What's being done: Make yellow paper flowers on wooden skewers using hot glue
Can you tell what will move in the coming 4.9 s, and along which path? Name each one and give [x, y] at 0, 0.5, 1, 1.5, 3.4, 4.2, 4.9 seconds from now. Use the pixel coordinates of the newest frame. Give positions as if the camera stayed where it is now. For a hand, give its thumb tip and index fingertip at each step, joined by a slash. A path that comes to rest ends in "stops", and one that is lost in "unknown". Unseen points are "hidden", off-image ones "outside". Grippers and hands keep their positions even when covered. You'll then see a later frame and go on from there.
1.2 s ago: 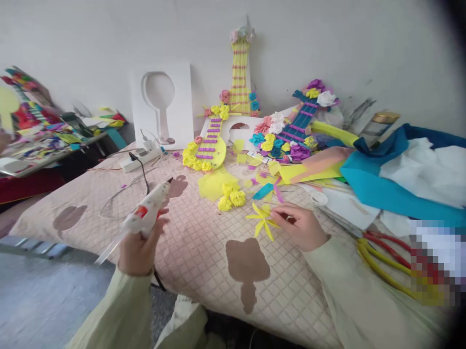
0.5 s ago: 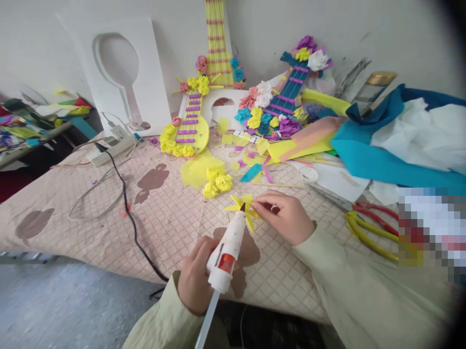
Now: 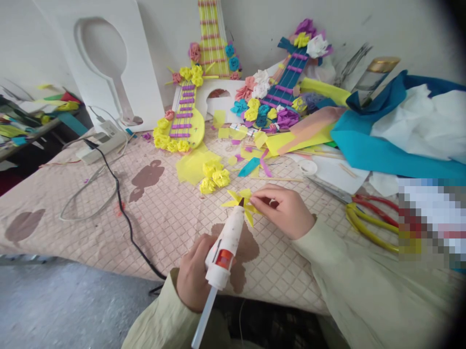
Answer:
white hot glue gun: [225, 248] [225, 247] [229, 248] [228, 246] [115, 201] [118, 198] [118, 198]
yellow star-shaped paper flower: [241, 203] [242, 203] [242, 203] [242, 202] [244, 204] [244, 204] [249, 193]
left hand: [230, 253]/[220, 256] [230, 253]/[221, 259] [231, 253]/[222, 261] [231, 253]/[220, 262] [130, 212]/[135, 222] unknown
right hand: [253, 200]/[250, 205] [252, 200]/[250, 205] [253, 200]/[251, 205] [253, 199]/[249, 204] [255, 199]/[252, 202] [255, 196]/[253, 201] [262, 189]/[259, 191]

